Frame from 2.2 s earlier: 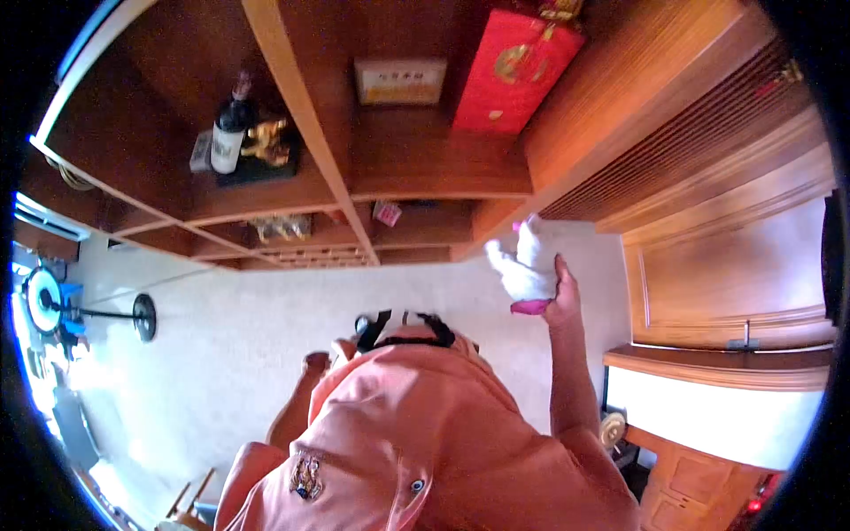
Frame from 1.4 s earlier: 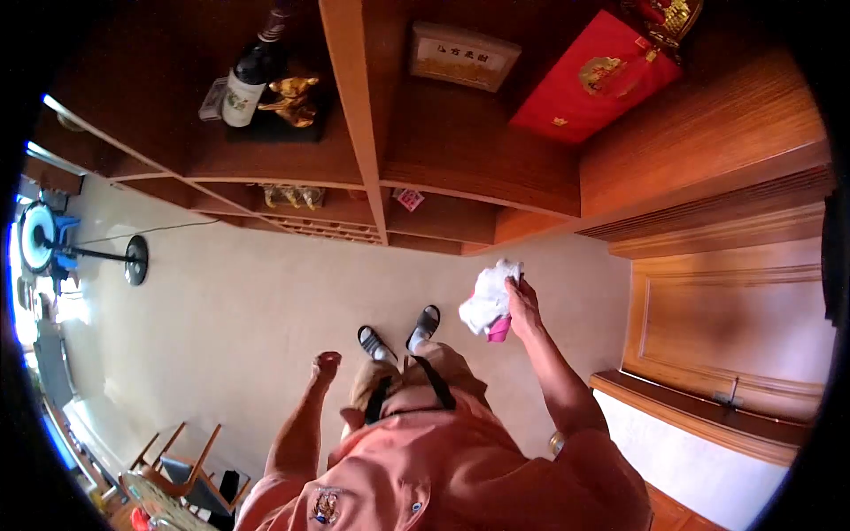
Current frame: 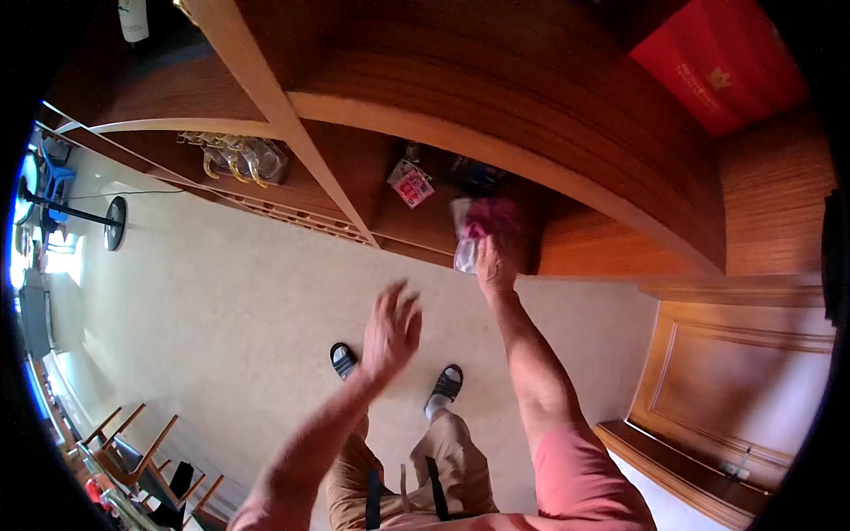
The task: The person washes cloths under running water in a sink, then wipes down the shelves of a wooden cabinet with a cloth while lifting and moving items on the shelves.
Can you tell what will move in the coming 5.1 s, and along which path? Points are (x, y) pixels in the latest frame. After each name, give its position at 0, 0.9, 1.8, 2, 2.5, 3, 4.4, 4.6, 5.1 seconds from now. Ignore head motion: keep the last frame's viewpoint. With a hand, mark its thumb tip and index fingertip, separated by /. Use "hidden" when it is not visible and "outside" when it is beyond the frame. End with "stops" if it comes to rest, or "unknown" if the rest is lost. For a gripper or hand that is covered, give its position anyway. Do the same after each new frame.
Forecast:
white and pink cloth: (483, 228) (497, 223) (415, 195) (419, 215) (510, 225) (494, 425) (485, 442) stops
small red and white packet: (412, 183) (425, 184) (386, 417) (388, 414) (401, 305) (414, 196) hidden (412, 203) (405, 199)
left hand: (414, 315)/(411, 298) (424, 180)/(404, 174) (393, 420)/(389, 411) (393, 416)/(389, 408) (398, 296)/(394, 291) (412, 187)/(408, 192) (416, 191)/(405, 180) (411, 193)/(399, 188) (418, 193)/(409, 194)
right hand: (477, 240)/(482, 229) (485, 236)/(492, 221) (389, 203)/(389, 180) (412, 249)/(400, 231) (501, 246)/(507, 230) (508, 416)/(510, 411) (493, 439)/(495, 434) stops

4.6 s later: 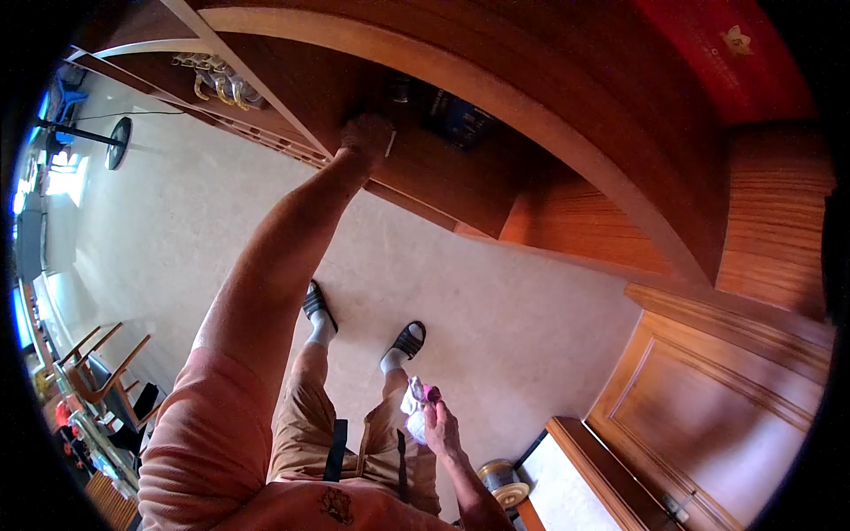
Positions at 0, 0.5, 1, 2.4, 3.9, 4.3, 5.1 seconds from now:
white and pink cloth: (418, 409) (417, 408) (411, 405) (283, 121) (293, 122) stops
small red and white packet: (388, 142) (381, 137) (374, 132) hidden hidden hidden hidden
gold wire rack of glasses: (222, 81) (222, 81) (222, 81) (222, 81) (242, 62) (239, 68) (210, 74)
left hand: (389, 133)/(380, 127) (396, 134)/(388, 134) (384, 153)/(388, 135) (261, 394)/(244, 371) (183, 22)/(204, 14) (185, 20)/(210, 11) (170, 38)/(184, 35)
right hand: (427, 407)/(431, 403) (425, 406)/(429, 403) (419, 408)/(423, 405) (283, 140)/(291, 134) (291, 139)/(299, 128) stops

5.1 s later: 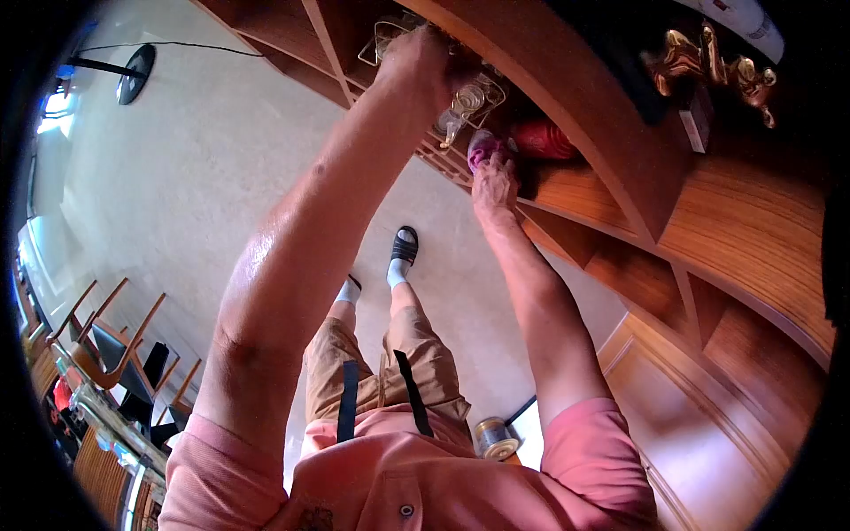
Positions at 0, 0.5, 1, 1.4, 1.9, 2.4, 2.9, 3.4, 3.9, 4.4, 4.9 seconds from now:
white and pink cloth: (486, 150) (489, 153) (450, 108) (410, 56) (432, 68) (413, 66) (467, 70) (498, 116) (416, 104) (375, 95) (456, 352)
gold wire rack of glasses: (438, 80) (407, 114) (314, 215) (266, 236) (266, 232) (270, 233) (265, 232) (270, 235) (265, 237) (266, 237) (314, 197)
left hand: (445, 22)/(455, 27) (391, 84)/(401, 85) (263, 226)/(276, 205) (212, 262)/(221, 239) (210, 263)/(221, 240) (208, 264)/(224, 241) (206, 261)/(219, 240) (211, 262)/(223, 244) (205, 270)/(217, 245) (200, 271)/(211, 245) (236, 198)/(260, 173)
right hand: (479, 172)/(486, 162) (482, 172)/(488, 162) (449, 114)/(467, 108) (411, 28)/(438, 14) (414, 73)/(414, 66) (395, 47)/(405, 26) (460, 74)/(482, 59) (497, 58)/(507, 49) (418, 115)/(414, 90) (365, 107)/(344, 86) (459, 340)/(460, 334)

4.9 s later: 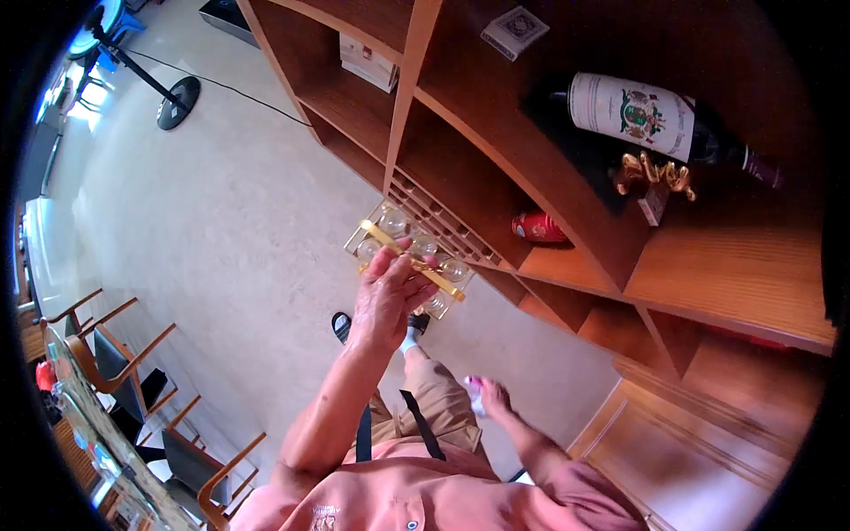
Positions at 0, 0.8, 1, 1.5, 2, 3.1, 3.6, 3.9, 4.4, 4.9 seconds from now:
white and pink cloth: (475, 394) (484, 427) (487, 427) hidden hidden (487, 420) (483, 415) (478, 414) (484, 387) (514, 223)
gold wire rack of glasses: (409, 262) (472, 195) (463, 195) (466, 190) (469, 183) (471, 174) (481, 179) stops
red liquor bottle: (539, 227) (539, 227) (539, 227) (539, 227) (539, 227) (539, 227) (539, 227) (554, 226) (502, 283) (359, 344)
left hand: (404, 252)/(409, 241) (487, 178)/(489, 169) (491, 172)/(491, 165) (485, 172)/(488, 163) (489, 157)/(495, 150) (490, 144)/(496, 142) (524, 260)/(512, 231) (554, 244)/(549, 207) (506, 301)/(496, 255) (382, 355)/(354, 326)
right hand: (479, 383)/(478, 380) (482, 420)/(481, 420) (485, 421)/(481, 422) (490, 421)/(482, 423) (487, 413)/(480, 416) (487, 415)/(483, 416) (483, 412)/(482, 413) (478, 419)/(477, 419) (489, 384)/(491, 375) (501, 221)/(510, 206)

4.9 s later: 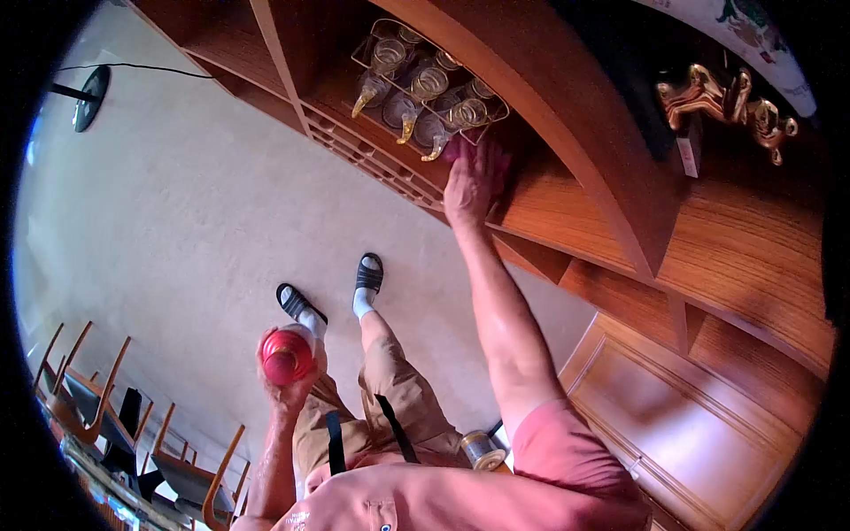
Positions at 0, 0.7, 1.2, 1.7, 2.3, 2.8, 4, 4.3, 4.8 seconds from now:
white and pink cloth: (475, 159) (483, 168) (393, 317) (437, 387) (438, 387) (438, 387) (436, 383) (438, 384) (444, 385)
red liquor bottle: (287, 356) (283, 378) (285, 385) (485, 234) (520, 164) (523, 165) (513, 167) stops
left hand: (318, 365)/(275, 334) (315, 389)/(270, 356) (315, 397)/(272, 356) (490, 264)/(471, 201) (525, 195)/(515, 145) (524, 198)/(514, 143) (455, 287)/(436, 254) (492, 203)/(468, 141) (484, 193)/(469, 143)
right hand: (456, 157)/(469, 136) (478, 189)/(485, 160) (407, 326)/(399, 308) (449, 391)/(444, 378) stops

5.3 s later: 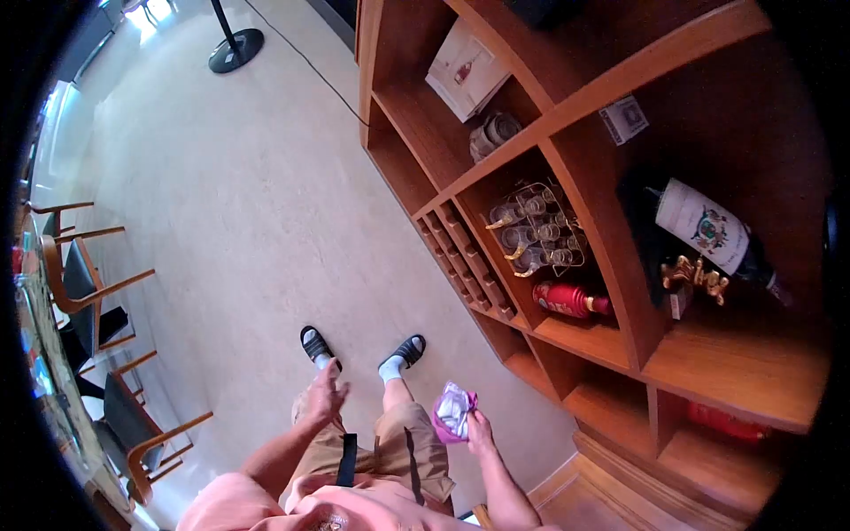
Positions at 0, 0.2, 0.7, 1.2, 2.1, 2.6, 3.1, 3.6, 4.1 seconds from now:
white and pink cloth: (453, 413) (419, 390) (367, 244) (419, 120) (411, 115) (435, 148) (440, 143) (419, 124) (397, 91)
left hand: (348, 385)/(333, 361) (277, 391)/(263, 375) (247, 363)/(240, 355) (260, 296)/(243, 277) (246, 274)/(237, 254) (240, 275)/(231, 256) (242, 275)/(235, 256) (244, 273)/(236, 256) (250, 271)/(240, 257)
right hand: (467, 409)/(460, 406) (437, 386)/(423, 378) (379, 235)/(386, 220) (415, 128)/(438, 128) (410, 118)/(422, 107) (442, 148)/(461, 143) (455, 136)/(472, 133) (408, 119)/(426, 108) (379, 86)/(393, 78)

